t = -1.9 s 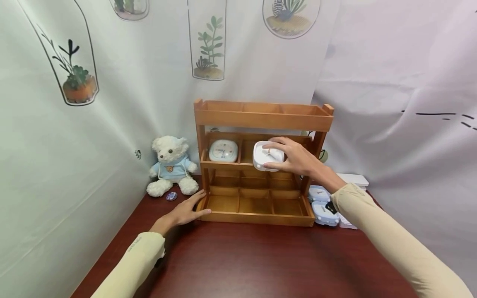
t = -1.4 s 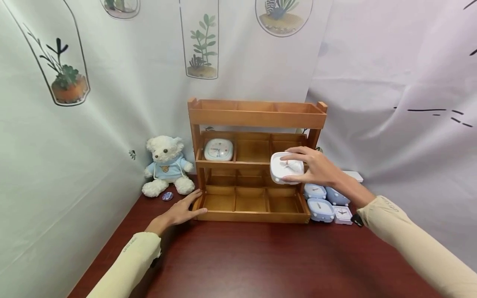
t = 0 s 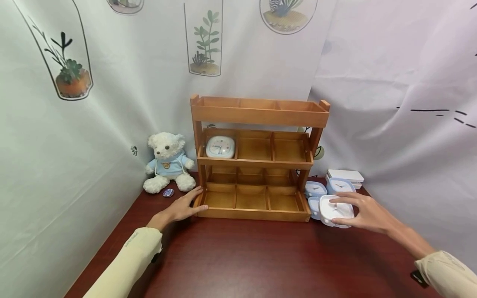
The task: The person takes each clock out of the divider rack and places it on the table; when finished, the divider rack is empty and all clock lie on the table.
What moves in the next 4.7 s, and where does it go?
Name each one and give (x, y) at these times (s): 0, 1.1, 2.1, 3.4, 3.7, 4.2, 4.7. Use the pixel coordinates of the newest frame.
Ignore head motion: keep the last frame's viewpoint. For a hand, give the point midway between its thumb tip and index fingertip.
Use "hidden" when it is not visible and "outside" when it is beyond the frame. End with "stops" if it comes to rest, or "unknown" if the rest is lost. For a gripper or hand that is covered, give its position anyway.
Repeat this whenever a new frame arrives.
white square alarm clock: (336, 211) (355, 232) (354, 228) (348, 228) stops
right hand: (333, 215) (352, 237) (348, 225) (289, 179) (277, 170) (257, 155) (234, 144)

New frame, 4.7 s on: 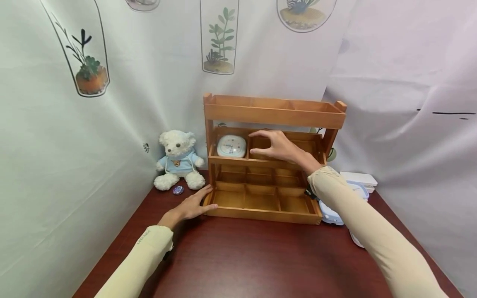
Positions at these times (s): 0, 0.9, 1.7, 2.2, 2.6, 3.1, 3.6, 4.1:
pale blue rounded alarm clock: (232, 147) (230, 147) (230, 146) (230, 145) (233, 143) (248, 151) (275, 167) (301, 185)
right hand: (247, 144) (226, 143) (226, 141) (226, 140) (230, 137) (246, 145) (275, 161) (303, 179)

